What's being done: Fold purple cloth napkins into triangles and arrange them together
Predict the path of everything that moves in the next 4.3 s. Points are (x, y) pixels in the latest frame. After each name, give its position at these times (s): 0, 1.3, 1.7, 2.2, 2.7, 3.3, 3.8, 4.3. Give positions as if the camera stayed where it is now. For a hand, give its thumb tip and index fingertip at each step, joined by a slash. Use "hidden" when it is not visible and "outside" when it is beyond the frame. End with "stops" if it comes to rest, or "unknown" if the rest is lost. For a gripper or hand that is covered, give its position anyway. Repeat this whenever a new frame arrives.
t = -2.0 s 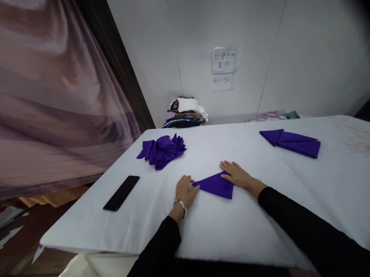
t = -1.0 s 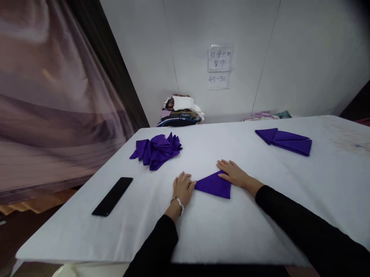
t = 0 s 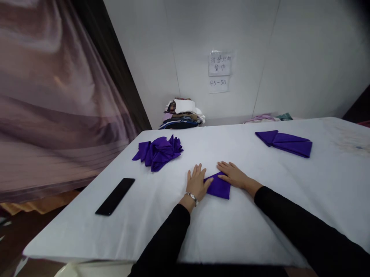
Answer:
purple cloth napkin: (218, 186) (216, 182) (215, 176) (212, 174) (214, 175) (212, 175) stops
left hand: (209, 179)/(205, 170) (203, 188)/(213, 178) (209, 179)/(213, 177) (205, 174)/(200, 168) (207, 178)/(206, 167) (210, 187)/(210, 172) (212, 185)/(208, 172) (205, 171)/(202, 165)
right hand: (219, 177)/(215, 166) (218, 175)/(214, 164) (225, 182)/(219, 172) (224, 177)/(226, 178) (232, 180)/(234, 182) (207, 188)/(206, 170) (224, 190)/(222, 171) (225, 188)/(222, 170)

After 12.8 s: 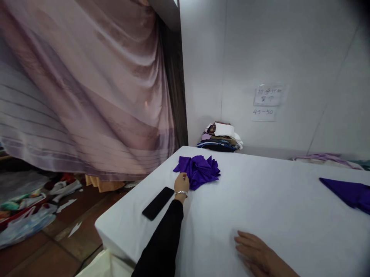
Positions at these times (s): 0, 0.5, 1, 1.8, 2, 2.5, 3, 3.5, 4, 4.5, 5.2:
purple cloth napkin: (184, 165) (185, 161) (187, 162) (281, 227) (283, 248) (291, 243) (258, 225) (258, 225) (265, 225) (268, 223) (265, 217)
left hand: (186, 177)/(188, 175) (185, 167)/(183, 165) (185, 152)/(186, 152) (287, 203)/(280, 202) (308, 212)/(296, 208) (305, 193)/(297, 194) unknown

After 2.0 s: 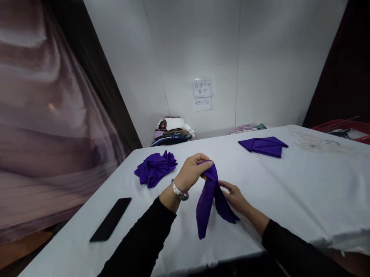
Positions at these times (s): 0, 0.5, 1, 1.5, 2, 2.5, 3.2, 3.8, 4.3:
purple cloth napkin: (212, 192) (214, 187) (205, 189) (207, 189) (210, 186) (211, 184) (209, 181) (205, 182) (212, 174)
left hand: (214, 163)/(211, 164) (212, 153)/(210, 156) unknown
right hand: (219, 190)/(215, 181) (221, 197)/(213, 183) (228, 176)/(223, 172) (219, 185)/(212, 179) (223, 173)/(223, 177) (225, 171)/(227, 176) (228, 167)/(223, 169) (224, 175)/(226, 165) (241, 171)/(239, 166)

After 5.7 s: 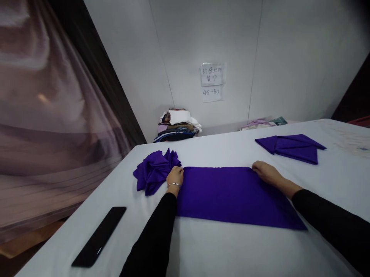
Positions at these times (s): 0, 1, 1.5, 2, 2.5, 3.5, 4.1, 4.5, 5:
purple cloth napkin: (227, 195) (224, 192) (242, 139) (229, 200) (230, 203) (225, 188) (225, 185) (218, 188) (218, 187)
left hand: (183, 170)/(185, 170) (177, 164)/(176, 166) (131, 131)/(128, 128) (167, 236)/(168, 237) (168, 217)/(166, 224) (182, 167)/(183, 169) (202, 186)/(198, 177) (203, 189)/(200, 182) (204, 192)/(202, 184)
right hand: (254, 169)/(252, 171) (276, 178)/(278, 181) outside (357, 260)/(340, 249) (348, 226)/(340, 220) (260, 162)/(259, 164) (264, 173)/(259, 172) (256, 198)/(248, 189) (249, 195)/(250, 199)

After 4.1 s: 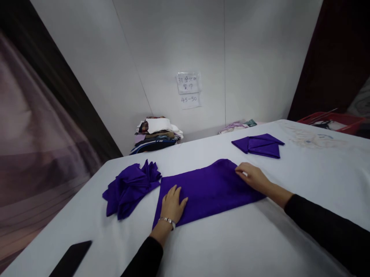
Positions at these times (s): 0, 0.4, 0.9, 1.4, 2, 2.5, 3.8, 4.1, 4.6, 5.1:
purple cloth napkin: (207, 191) (201, 195) (201, 195) (206, 189) (204, 191) (208, 202) (219, 203) (216, 204) (220, 204) (220, 204)
left hand: (184, 196)/(180, 187) (185, 200)/(182, 192) (187, 203)/(184, 194) (188, 203)/(187, 195) (198, 224)/(197, 207) (203, 236)/(213, 229) (193, 214)/(185, 199) (177, 206)/(169, 198) (168, 197)/(166, 195) (166, 195)/(166, 197)
right hand: (238, 173)/(235, 173) (233, 199)/(226, 191) (228, 198)/(229, 201) (236, 165)/(235, 165) (244, 210)/(235, 198) (275, 199)/(263, 199) (231, 207)/(225, 189) (230, 192)/(227, 179) (242, 182)/(240, 172) (235, 184)/(233, 173)

